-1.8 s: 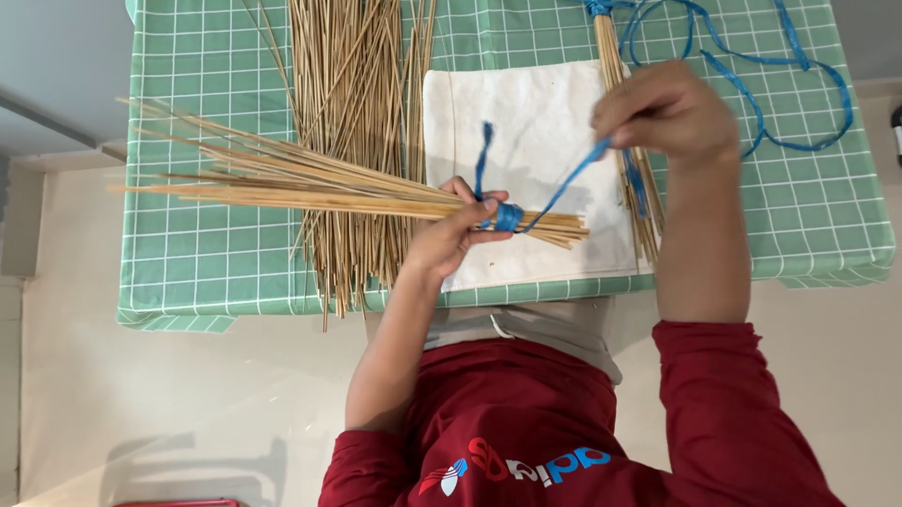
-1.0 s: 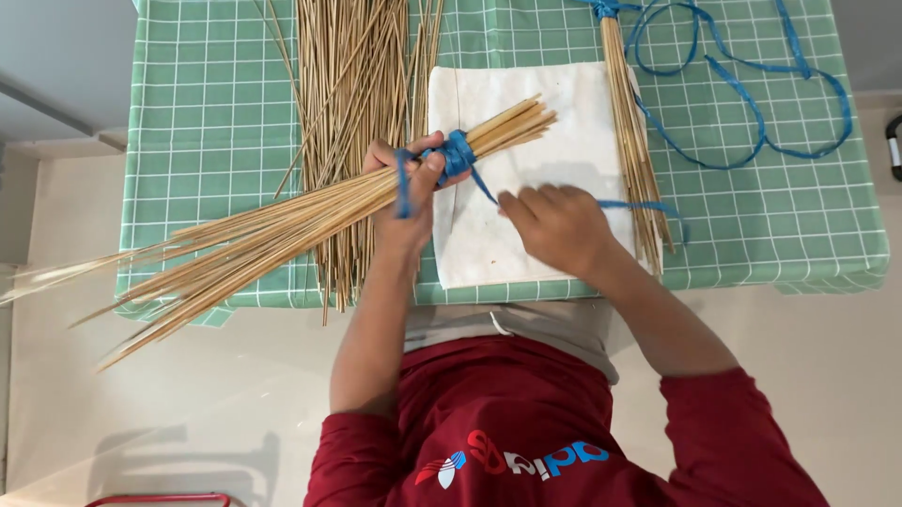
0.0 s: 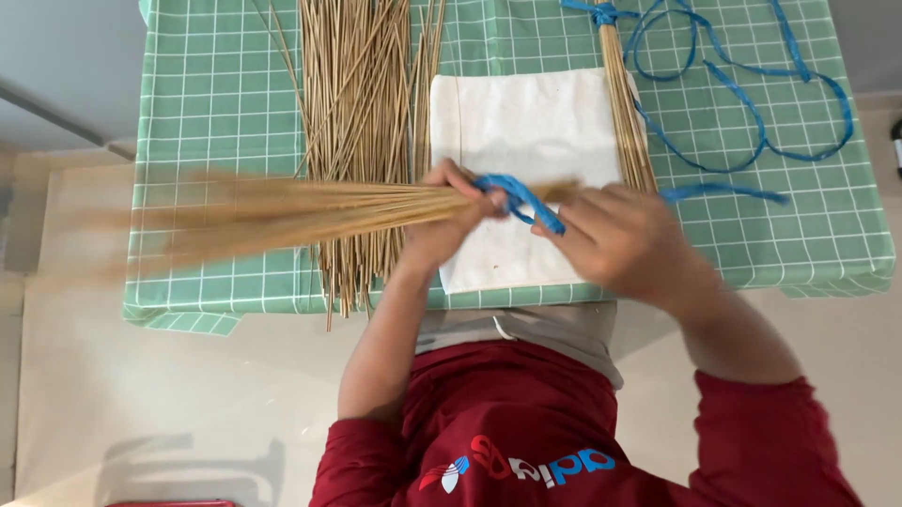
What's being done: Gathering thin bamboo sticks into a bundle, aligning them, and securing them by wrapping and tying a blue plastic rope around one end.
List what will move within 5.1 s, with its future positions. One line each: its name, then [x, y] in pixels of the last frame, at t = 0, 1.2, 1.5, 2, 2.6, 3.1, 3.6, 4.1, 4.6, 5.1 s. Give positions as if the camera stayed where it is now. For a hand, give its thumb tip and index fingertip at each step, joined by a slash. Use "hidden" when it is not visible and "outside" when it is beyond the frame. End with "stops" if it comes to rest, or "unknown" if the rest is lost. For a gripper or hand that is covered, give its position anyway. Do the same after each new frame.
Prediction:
bundle of thin bamboo sticks: [366, 207] [353, 208] [368, 205] [351, 192] [358, 197] [406, 203] [439, 186] [437, 177] [397, 196] [391, 191]
short blue plastic rope: [507, 194] [515, 230] [506, 231] [501, 238] [513, 218] [534, 213] [545, 238] [543, 271] [548, 247] [534, 230]
left hand: [508, 196]/[479, 196] [507, 231]/[478, 221] [501, 216]/[469, 220] [498, 223]/[465, 223] [506, 197]/[495, 189] [522, 210]/[533, 184] [523, 206]/[552, 206] [547, 247]/[547, 228] [543, 238]/[537, 231] [531, 215]/[520, 207]
right hand: [541, 217]/[537, 210] [496, 179]/[515, 184] [487, 183]/[481, 183] [497, 176]/[483, 136] [494, 268]/[498, 259] [540, 248]/[545, 253] [556, 262]/[563, 267] [556, 200]/[578, 169] [536, 193]/[550, 180] [547, 177]/[531, 159]

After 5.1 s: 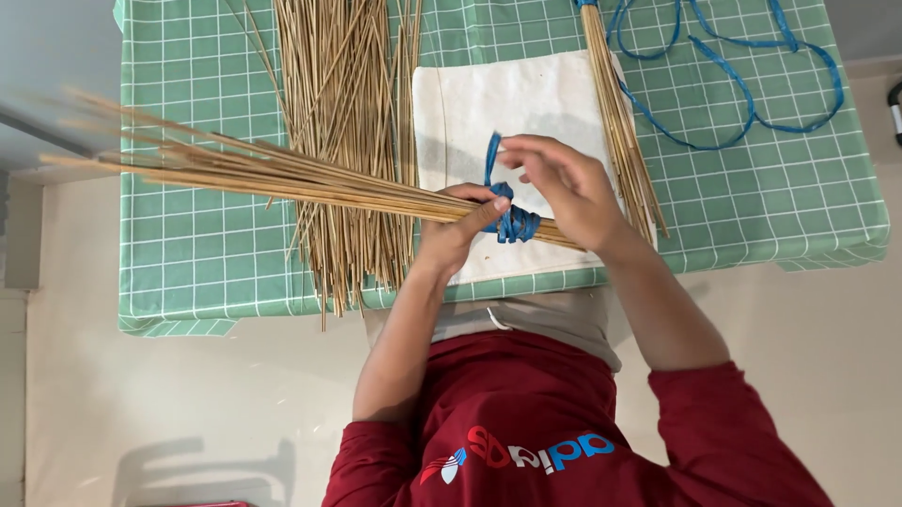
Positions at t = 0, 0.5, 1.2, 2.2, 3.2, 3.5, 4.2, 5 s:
bundle of thin bamboo sticks: [366, 193] [372, 161] [369, 157] [400, 95] [403, 139] [409, 142] [404, 152] [403, 150]
short blue plastic rope: [514, 223] [501, 210] [500, 210] [508, 182] [510, 195] stops
left hand: [509, 207]/[498, 200] [510, 194]/[489, 196] [468, 171]/[492, 187] [504, 173]/[508, 181] [473, 181]/[493, 206] [479, 180]/[493, 208] [491, 186]/[502, 211] [494, 194]/[502, 208]
right hand: [520, 168]/[504, 151] [502, 208]/[507, 216] [490, 208]/[495, 224] [515, 177]/[518, 197] [514, 173]/[510, 176] [521, 169]/[515, 174] [536, 158]/[524, 159] [528, 162]/[518, 160]

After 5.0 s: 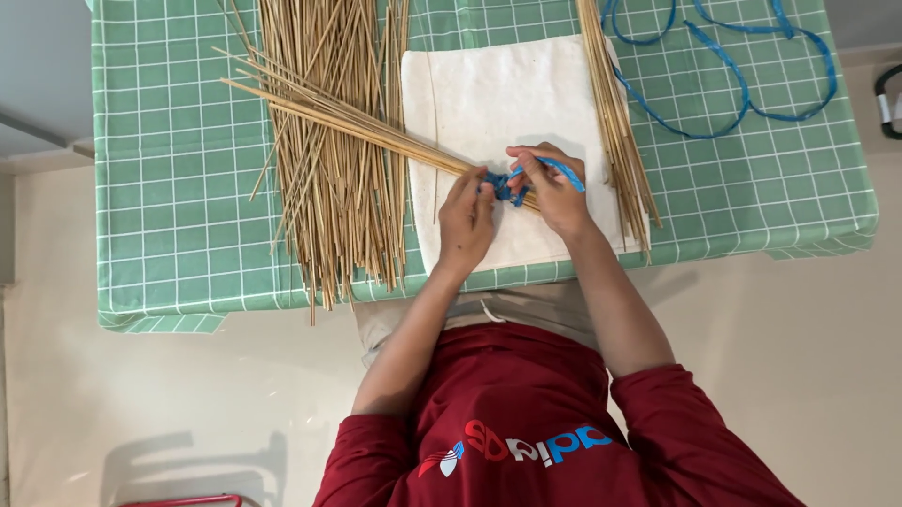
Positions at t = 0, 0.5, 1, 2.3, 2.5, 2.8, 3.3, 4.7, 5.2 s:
bundle of thin bamboo sticks: [395, 141] [388, 156] [387, 152] [379, 154] [370, 286] [363, 218] [368, 201] [359, 194] [361, 193]
short blue plastic rope: [506, 187] [508, 196] [508, 190] [525, 199] [524, 222] [510, 207] [502, 207] stops
left hand: [488, 185]/[496, 199] [490, 185]/[497, 215] [493, 199]/[500, 222] [450, 176]/[471, 196] [464, 158]/[485, 185] [455, 155]/[485, 173] [414, 186]/[498, 193] [490, 181]/[484, 170] [502, 186]/[485, 168]
right hand: [521, 153]/[512, 151] [526, 152]/[519, 149] [532, 139]/[558, 118] [583, 150]/[579, 149] [558, 160]/[558, 161] [546, 143]/[542, 149] [542, 139]/[542, 152] [499, 178]/[494, 171] [495, 174]/[495, 167]

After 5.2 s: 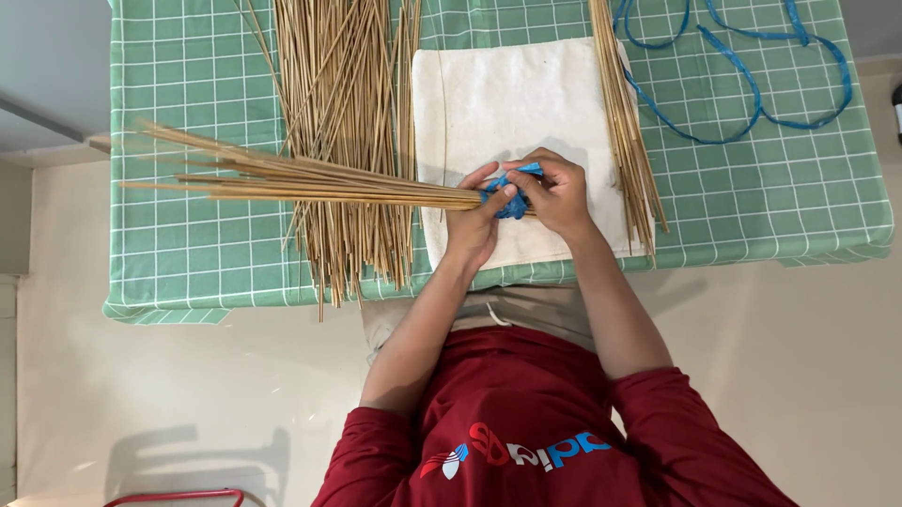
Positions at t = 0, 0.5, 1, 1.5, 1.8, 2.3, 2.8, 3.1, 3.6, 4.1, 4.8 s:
bundle of thin bamboo sticks: [374, 189] [389, 158] [392, 163] [377, 147] [378, 146] [388, 117] [445, 100] [391, 141] [412, 93] [428, 165] [461, 215]
short blue plastic rope: [510, 201] [508, 221] [502, 220] [492, 206] [494, 209] [504, 193] [535, 197] [512, 210] [531, 169] [559, 156] [553, 145]
left hand: [515, 186]/[498, 167] [509, 184]/[501, 174] [497, 182]/[499, 166] [481, 163]/[469, 140] [473, 156]/[462, 136] [484, 136]/[469, 119] [469, 162]/[470, 139] [459, 140]/[453, 127] [461, 179]/[440, 156] [426, 178]/[442, 173] [522, 143]/[542, 143]
right hand: [509, 173]/[508, 167] [510, 181]/[505, 172] [512, 182]/[513, 170] [514, 208]/[502, 210] [513, 223]/[501, 225] [523, 201]/[516, 204] [563, 182]/[550, 193] [536, 199]/[525, 209] [562, 165]/[557, 170] [584, 141]/[592, 142] [572, 110]/[586, 124]

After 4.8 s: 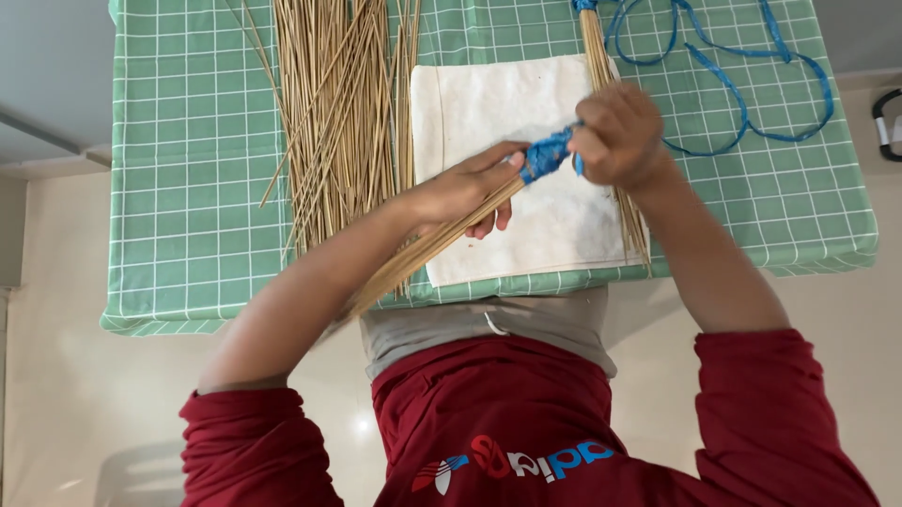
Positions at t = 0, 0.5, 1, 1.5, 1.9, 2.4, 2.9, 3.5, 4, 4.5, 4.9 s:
bundle of thin bamboo sticks: [458, 223] [483, 219] [471, 237] [474, 242] [478, 231] [485, 245] [487, 244] [491, 245] [494, 235] [489, 235] [504, 209]
short blue plastic rope: [547, 155] [534, 96] [509, 126] [517, 135] [518, 132] [535, 138] [547, 160] [549, 155] [550, 151] [546, 143] [565, 99]
left hand: [518, 153]/[537, 153] [510, 115]/[498, 121] [469, 117]/[477, 139] [462, 120]/[470, 134] [462, 116]/[469, 131] [487, 113]/[491, 135] [494, 118]/[498, 95] [525, 152]/[516, 164] [525, 134]/[538, 126] [509, 126]/[516, 118] [525, 174]/[515, 136]
right hand: [565, 121]/[579, 135] [572, 73]/[573, 66] [562, 128]/[550, 133] [569, 148]/[559, 154] [570, 149]/[560, 155] [544, 160]/[549, 150] [561, 180]/[555, 178] [566, 172]/[561, 170] [575, 169]/[565, 163] [580, 156]/[577, 162] [608, 107]/[610, 117]

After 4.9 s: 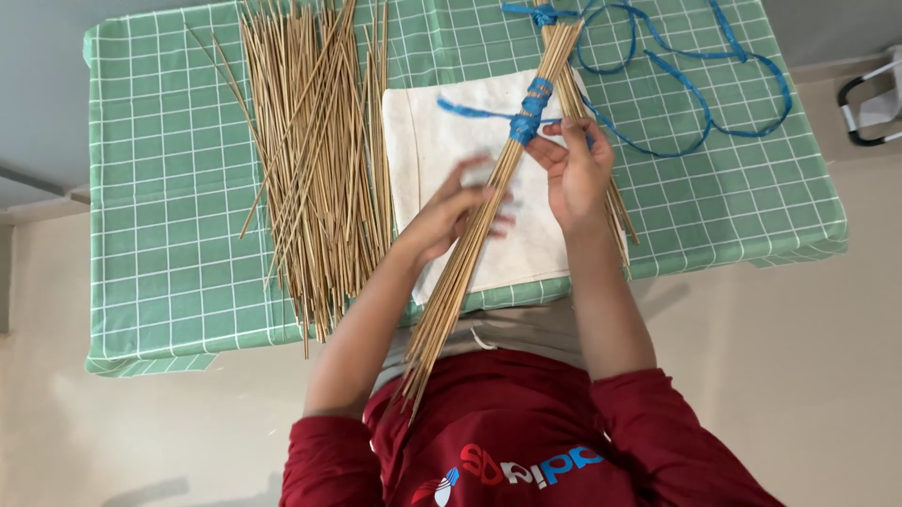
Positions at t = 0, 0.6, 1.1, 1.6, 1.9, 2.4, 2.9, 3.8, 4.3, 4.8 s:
bundle of thin bamboo sticks: [479, 223] [472, 159] [552, 113] [558, 141] [558, 141] [549, 136] stops
short blue plastic rope: [530, 113] outside outside [520, 36] [518, 34] stops
left hand: [494, 188]/[483, 151] [465, 101]/[469, 99] [477, 137]/[472, 104] [437, 182]/[437, 175] [439, 189]/[439, 183] [440, 193]/[441, 189] [440, 195]/[441, 192] [435, 196]/[435, 191] stops
right hand: [570, 119]/[572, 127] [480, 205]/[507, 150] [547, 181]/[571, 130] [559, 179]/[567, 135] [559, 177]/[562, 134] [551, 183]/[555, 141] [553, 183]/[556, 143] [553, 185]/[555, 146] [551, 185]/[554, 145] [566, 162]/[568, 139]

